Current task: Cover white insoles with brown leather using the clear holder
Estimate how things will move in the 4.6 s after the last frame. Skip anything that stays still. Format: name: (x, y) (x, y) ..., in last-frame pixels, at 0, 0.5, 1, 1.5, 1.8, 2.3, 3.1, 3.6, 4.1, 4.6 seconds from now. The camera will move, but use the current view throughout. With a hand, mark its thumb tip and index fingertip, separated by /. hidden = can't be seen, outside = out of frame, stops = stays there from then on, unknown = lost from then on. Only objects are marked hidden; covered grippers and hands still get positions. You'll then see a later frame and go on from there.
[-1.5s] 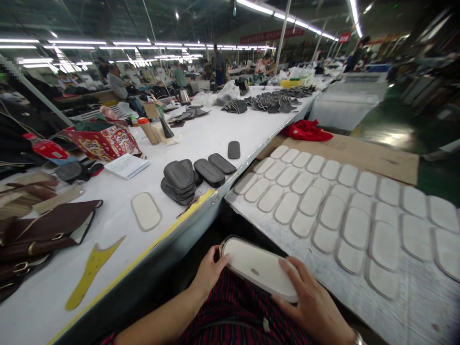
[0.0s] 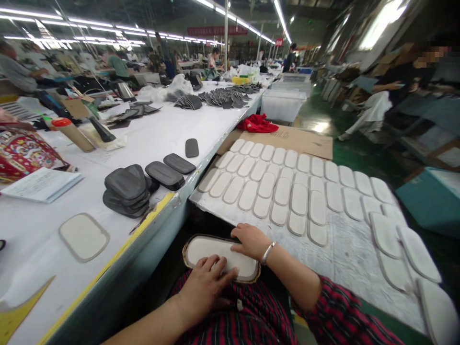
left hand: (230, 305)/(238, 270) (234, 305)/(245, 262) (235, 305)/(247, 271) (237, 306)/(246, 270) (235, 292)/(246, 272) (238, 297)/(246, 272) (237, 311)/(241, 264) (188, 244)/(185, 250) (201, 241)/(204, 223) (238, 251)/(244, 245)
right hand: (232, 246)/(233, 238) (247, 230)/(247, 233) (259, 255)/(262, 261) (255, 247)/(255, 251) (255, 246)/(256, 252) (262, 266)/(264, 277) (254, 265)/(263, 275) (254, 263)/(262, 273) (256, 259)/(259, 253) (253, 250)/(249, 252)

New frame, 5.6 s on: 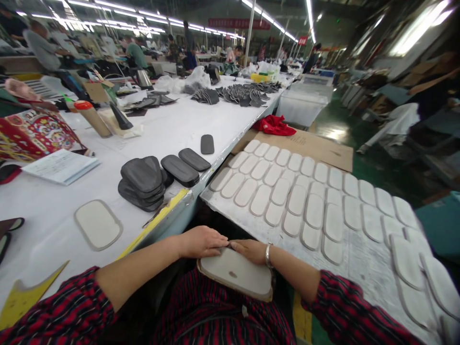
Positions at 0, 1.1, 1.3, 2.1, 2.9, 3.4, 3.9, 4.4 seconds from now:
white oval insole with brown leather rim: (236, 271) (237, 276) (238, 278) (235, 277) (223, 270) (227, 294) (240, 296) (235, 266)
yellow forked flat tool: (22, 301) (22, 301) (22, 301) (22, 301) (22, 301) outside outside outside
left hand: (219, 256)/(232, 246) (229, 319)/(240, 286) (234, 306)/(239, 289) (214, 276)/(206, 233) (206, 280)/(205, 240) outside/(8, 339) unknown
right hand: (232, 244)/(224, 246) (259, 308)/(253, 295) (263, 306)/(255, 307) (252, 293)/(258, 251) (212, 275)/(217, 235) (220, 301)/(218, 270) outside/(188, 329) (344, 333)/(328, 323)

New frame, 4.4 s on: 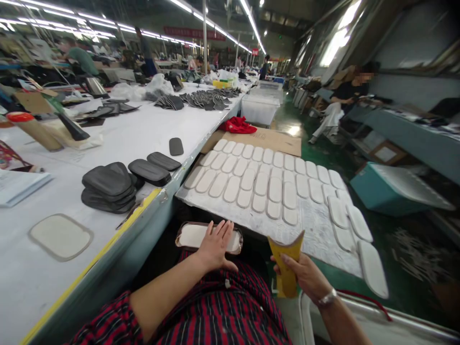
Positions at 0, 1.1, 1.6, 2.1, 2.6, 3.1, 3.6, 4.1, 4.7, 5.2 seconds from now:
yellow forked flat tool: (286, 265) (249, 235) (245, 239) (257, 239) (246, 248) (244, 240) (257, 244) (245, 233) (197, 216) (199, 222)
left hand: (238, 274)/(234, 225) (231, 261)/(236, 221) (230, 260)/(235, 225) (219, 257)/(220, 217) (239, 273)/(239, 223) (234, 258)/(237, 218) (228, 259)/(234, 217) (202, 237)/(200, 212) (164, 222)/(188, 222) (178, 231)/(186, 227)
right hand: (281, 253)/(275, 254) (244, 223)/(247, 234) (242, 227)/(245, 238) (252, 227)/(256, 240) (243, 234)/(247, 243) (243, 229)/(245, 238) (257, 231)/(257, 240) (237, 222)/(242, 227) (182, 217)/(192, 217) (184, 226)/(192, 225)

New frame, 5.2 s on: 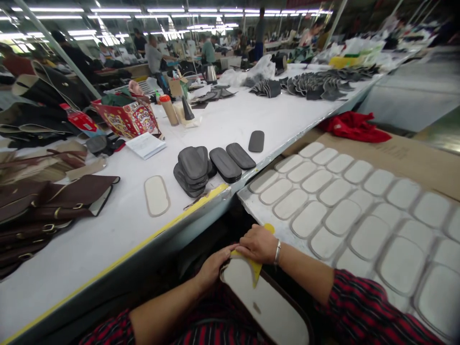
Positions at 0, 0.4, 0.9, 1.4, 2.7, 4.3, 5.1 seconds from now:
white oval insole with brown leather rim: (264, 305) (264, 293) (265, 284) (265, 286) (263, 280) hidden hidden
yellow forked flat tool: (256, 255) (282, 279) (238, 328) (211, 286) outside (126, 239) (122, 239)
left hand: (230, 251)/(239, 247) (236, 251)/(245, 246) (233, 249)/(245, 247) (226, 230)/(247, 243) (234, 275)/(242, 242) (114, 232)/(111, 227) (185, 166)/(183, 164)
right hand: (238, 249)/(246, 248) (266, 263)/(274, 270) (230, 321)/(234, 322) (212, 279)/(211, 282) outside unknown

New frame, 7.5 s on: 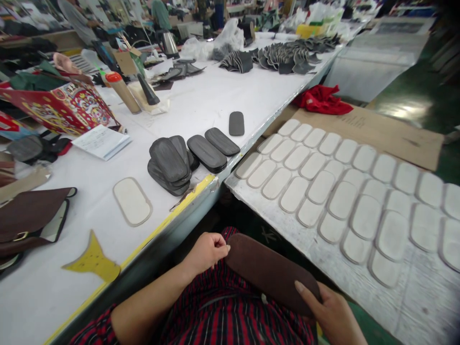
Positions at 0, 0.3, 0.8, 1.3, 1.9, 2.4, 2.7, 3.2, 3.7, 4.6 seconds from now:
brown oval leather piece with grey backing: (273, 274) (272, 274) (269, 270) (268, 267) (267, 267) (274, 273) (277, 277) (280, 281) (273, 270) (272, 271)
left hand: (230, 246)/(224, 253) (230, 245)/(224, 253) (231, 244)/(223, 253) (231, 244)/(222, 252) (233, 245)/(223, 253) (241, 257)/(235, 241) (275, 311)/(285, 294) (271, 307)/(287, 258) (248, 254)/(243, 230) (240, 243)/(234, 239)
right hand: (297, 283)/(291, 279) (299, 283)/(294, 285) (312, 288)/(318, 309) (311, 288)/(314, 306) (309, 290)/(314, 307) (324, 296)/(329, 312) (332, 302)/(329, 280) (300, 326)/(301, 266) (298, 318)/(299, 261) (296, 319)/(299, 264)

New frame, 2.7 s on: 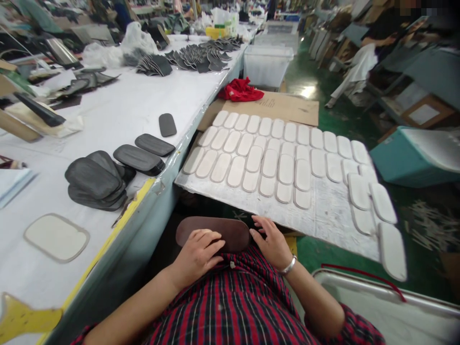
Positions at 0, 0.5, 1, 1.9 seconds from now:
left hand: (219, 258)/(224, 242) (219, 257)/(224, 217) (192, 229)/(188, 213) (185, 224)/(181, 224)
right hand: (254, 231)/(252, 218) (240, 258)/(235, 218) stops

